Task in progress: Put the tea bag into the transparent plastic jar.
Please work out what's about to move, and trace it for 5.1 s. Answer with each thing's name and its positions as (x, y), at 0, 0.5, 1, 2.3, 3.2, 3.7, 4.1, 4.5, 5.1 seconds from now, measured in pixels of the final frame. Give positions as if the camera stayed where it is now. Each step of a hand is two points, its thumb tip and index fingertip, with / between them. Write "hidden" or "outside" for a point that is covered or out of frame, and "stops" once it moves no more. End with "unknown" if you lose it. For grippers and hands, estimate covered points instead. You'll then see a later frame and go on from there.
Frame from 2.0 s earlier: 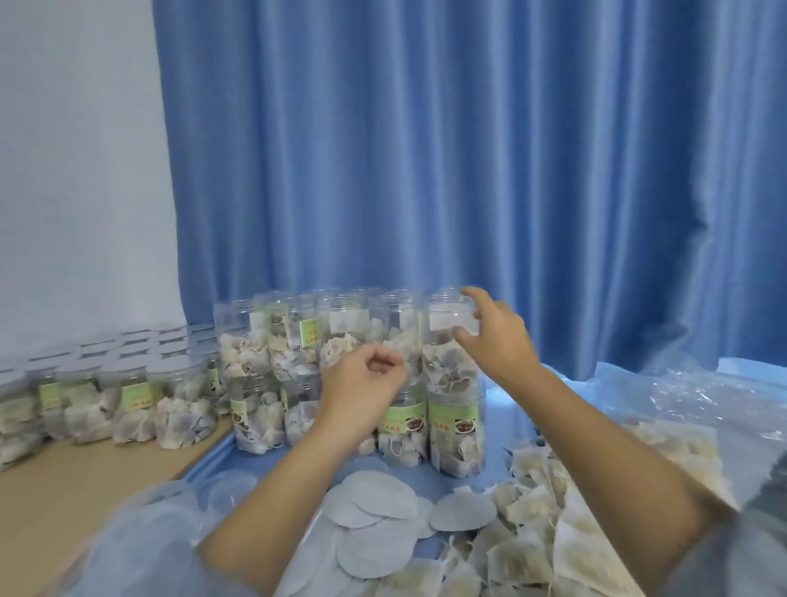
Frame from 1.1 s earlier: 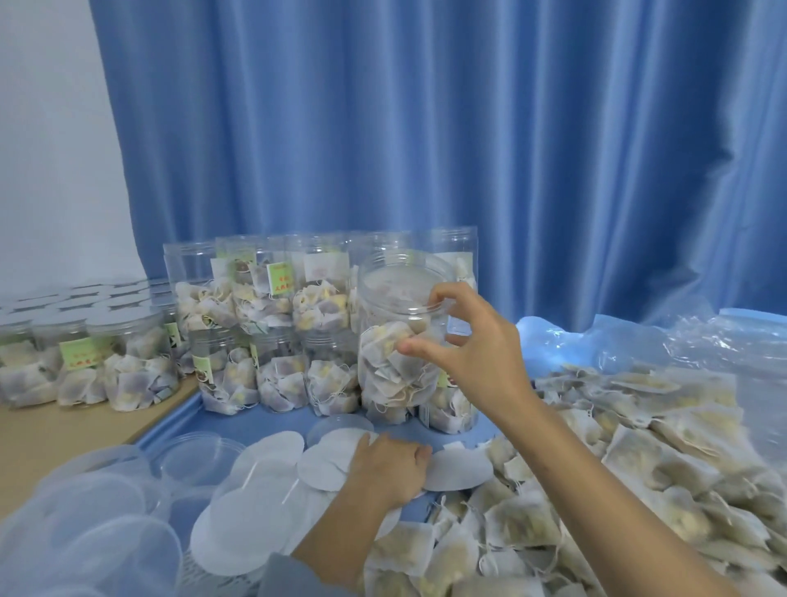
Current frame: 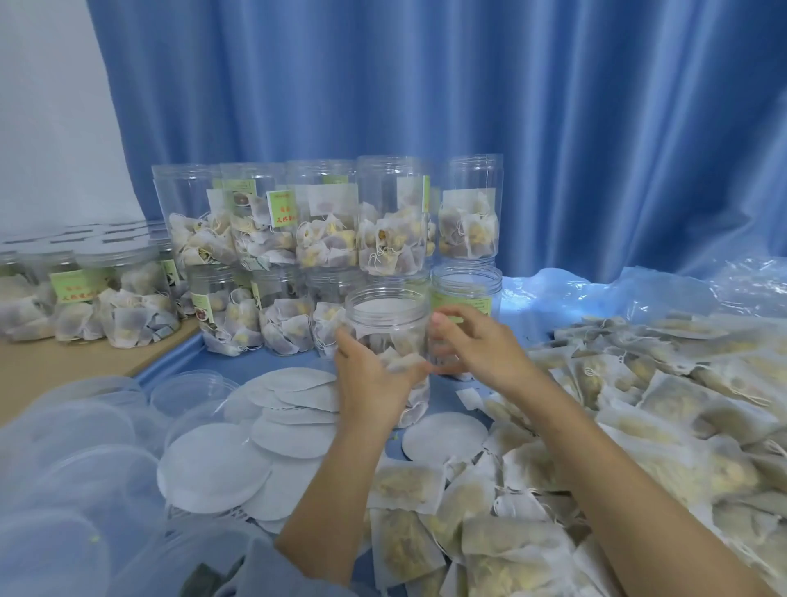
clear plastic jar of tea bags: (389, 352) (392, 350) (390, 345) (387, 353) (381, 384) stops
round white seal liner: (445, 438) (445, 438) (445, 438) (445, 438) (424, 320) (413, 349) (374, 432) (381, 552) (398, 433)
clear plastic lid: hidden hidden hidden hidden hidden hidden outside outside (305, 437)
white tea bag: hidden (506, 421) (478, 391) hidden hidden hidden hidden hidden hidden
left hand: (434, 361)/(349, 322) (426, 361)/(341, 354) (405, 367)/(363, 363) (393, 370)/(358, 362) (403, 336)/(412, 330) (381, 358)/(403, 335) (356, 475)/(351, 480) (350, 576)/(367, 561) (310, 406)/(306, 392)
right hand: (429, 319)/(430, 310) (496, 403)/(494, 406) (454, 368)/(451, 361) (423, 408)/(455, 394) (409, 305)/(420, 271) (392, 340)/(393, 348) (381, 382)/(366, 369) (393, 481)/(379, 459) (404, 395)/(389, 368)

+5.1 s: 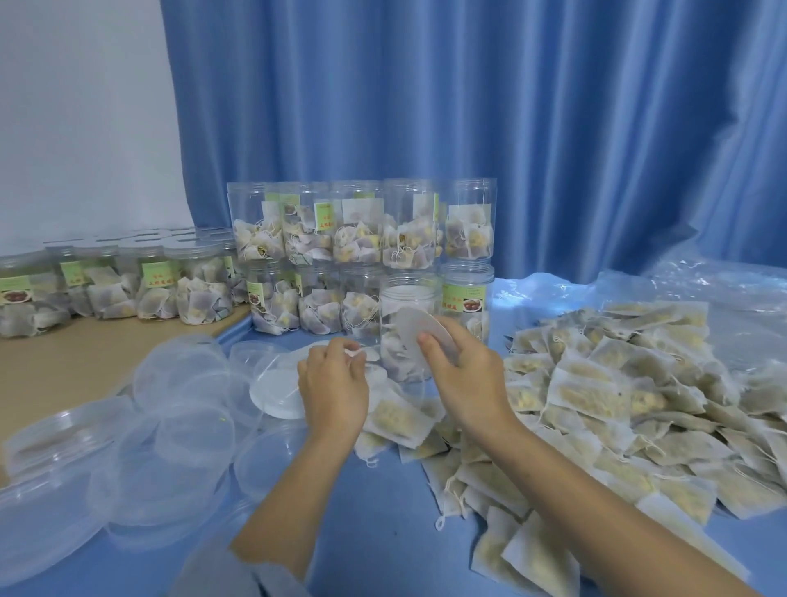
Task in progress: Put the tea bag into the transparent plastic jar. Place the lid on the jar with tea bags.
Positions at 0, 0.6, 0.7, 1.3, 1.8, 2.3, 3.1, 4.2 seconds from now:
clear plastic jar of tea bags: (403, 327) (403, 327) (403, 327) (403, 327) (404, 323) (405, 284) (389, 305) (386, 286)
round white seal liner: (423, 336) (406, 278) (400, 281) (398, 273) (405, 277) (439, 253) (436, 290) (424, 250)
clear plastic lid: (357, 363) (372, 292) (389, 305) (397, 273) (403, 281) (434, 255) (432, 289) (422, 253)
left hand: (356, 348)/(352, 341) (352, 280)/(353, 283) (364, 281)/(368, 283) (375, 279)/(369, 279) (399, 323)/(372, 291) (373, 290)/(382, 297) (353, 298)/(368, 299) (339, 287)/(362, 292)
right hand: (424, 329)/(414, 314) (406, 264)/(417, 250) (400, 268)/(413, 255) (402, 269)/(395, 258) (377, 308)/(383, 270) (417, 263)/(425, 229) (439, 322)/(426, 255) (410, 266)/(442, 234)

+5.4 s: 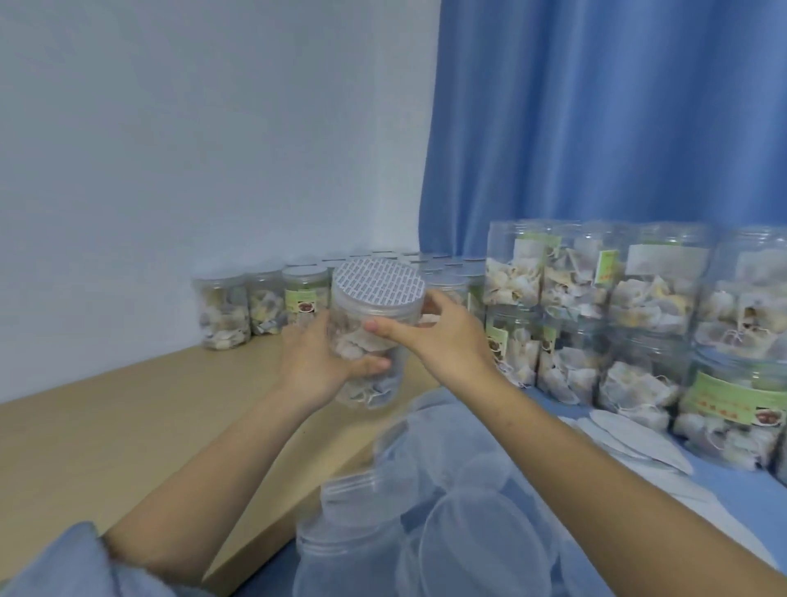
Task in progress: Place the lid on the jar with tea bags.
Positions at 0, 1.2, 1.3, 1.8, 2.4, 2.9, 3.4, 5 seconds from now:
clear plastic jar of tea bags: (373, 338) (337, 313) stops
clear plastic jar with green label: outside outside outside outside outside (777, 455) (776, 447) outside
round white seal liner: (379, 281) (335, 277) stops
clear plastic lid: (379, 287) (335, 280) stops
left hand: (404, 373)/(362, 323) (514, 353)/(514, 324) (598, 353)/(596, 330) outside outside/(772, 417) outside/(732, 403) (770, 467)/(712, 398) unknown
right hand: (363, 321)/(394, 297) (511, 331)/(533, 295) (595, 336)/(610, 299) outside outside outside outside/(773, 511) (616, 434)/(623, 433)

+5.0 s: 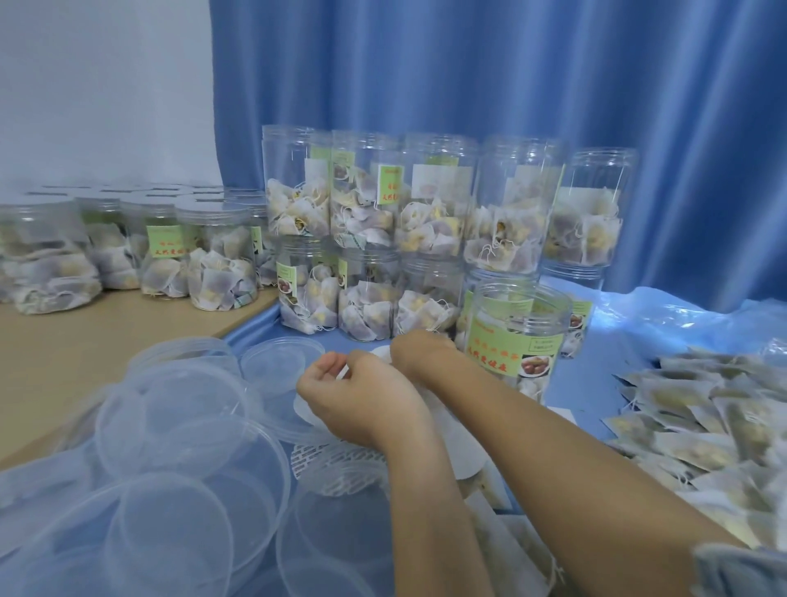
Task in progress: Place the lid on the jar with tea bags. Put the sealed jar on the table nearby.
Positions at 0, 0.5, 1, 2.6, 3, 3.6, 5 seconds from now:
round printed seal liner: hidden hidden hidden (442, 356) (459, 271) (410, 368) (463, 312)
clear plastic lid: hidden hidden (291, 356) hidden (385, 371) (364, 374) (461, 309)
right hand: (397, 363)/(406, 360) (381, 357)/(404, 359) (412, 343)/(403, 340) (417, 395)/(425, 332) (464, 276)/(454, 247) (451, 365)/(425, 346) (492, 282)/(497, 294)

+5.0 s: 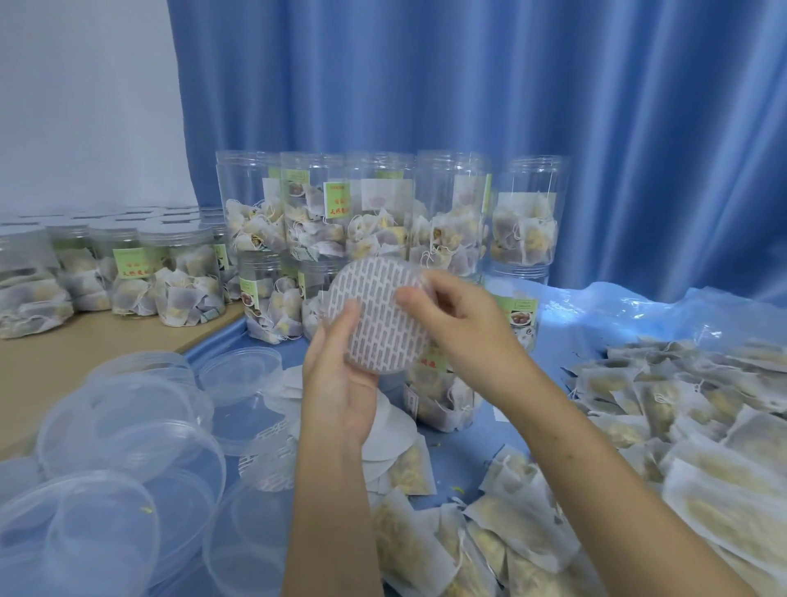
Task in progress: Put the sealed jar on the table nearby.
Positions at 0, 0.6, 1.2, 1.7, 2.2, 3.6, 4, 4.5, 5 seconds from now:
clear plastic jar with green label: (440, 382) (440, 382) (446, 361) (430, 325) (430, 345) (450, 326) (330, 302) outside (40, 336)
round printed seal liner: (379, 315) (452, 273) (456, 310) (489, 300) (500, 339) (462, 266) (352, 232) outside (23, 267)
clear plastic lid: (376, 313) (449, 277) (456, 315) (483, 304) (494, 339) (461, 274) (351, 243) outside (23, 273)
left hand: (345, 297)/(363, 288) (344, 302)/(382, 298) (378, 322)/(386, 322) (359, 310)/(375, 312) (362, 312)/(380, 316) (401, 313)/(409, 247) (351, 349)/(324, 216) outside outside
right hand: (397, 287)/(399, 297) (421, 279)/(438, 245) (419, 345)/(428, 274) (484, 299)/(482, 240) (500, 384)/(479, 280) (446, 312)/(525, 219) (316, 311)/(373, 189) outside outside/(9, 264)

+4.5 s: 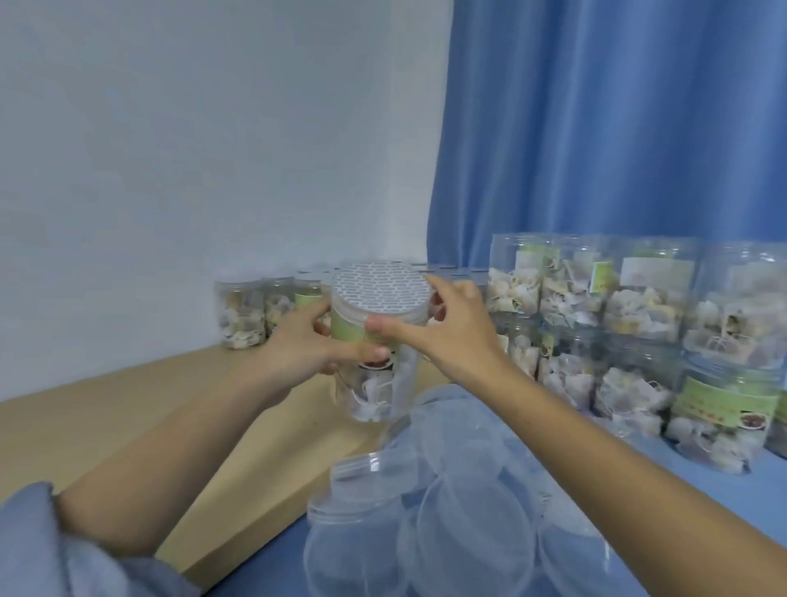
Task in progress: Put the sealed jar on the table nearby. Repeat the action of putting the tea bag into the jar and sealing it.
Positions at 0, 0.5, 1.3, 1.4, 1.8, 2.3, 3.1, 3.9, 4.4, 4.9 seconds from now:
clear plastic jar with green label: (376, 351) (367, 356) (373, 327) stops
clear plastic jar of tea bags: (738, 305) (738, 305) (738, 305) (738, 305) (738, 305) outside outside outside stops
round printed seal liner: (381, 287) (366, 309) (373, 290) stops
clear plastic lid: (381, 294) (366, 313) (373, 293) stops
white tea bag: hidden hidden hidden hidden hidden hidden hidden outside (779, 461) (779, 461)
left hand: (395, 358)/(374, 307) (346, 367)/(327, 327) (587, 327)/(594, 309) (650, 321)/(656, 304) (752, 290)/(714, 274) (785, 287)/(731, 253) (765, 495)/(719, 414) (709, 453)/(723, 437) (661, 447)/(665, 434) (614, 444)/(612, 430)
right hand: (364, 324)/(401, 279) (370, 339)/(385, 312) (585, 312)/(576, 279) (647, 306)/(643, 266) (751, 281)/outside outside outside outside outside (674, 476)/(655, 442)

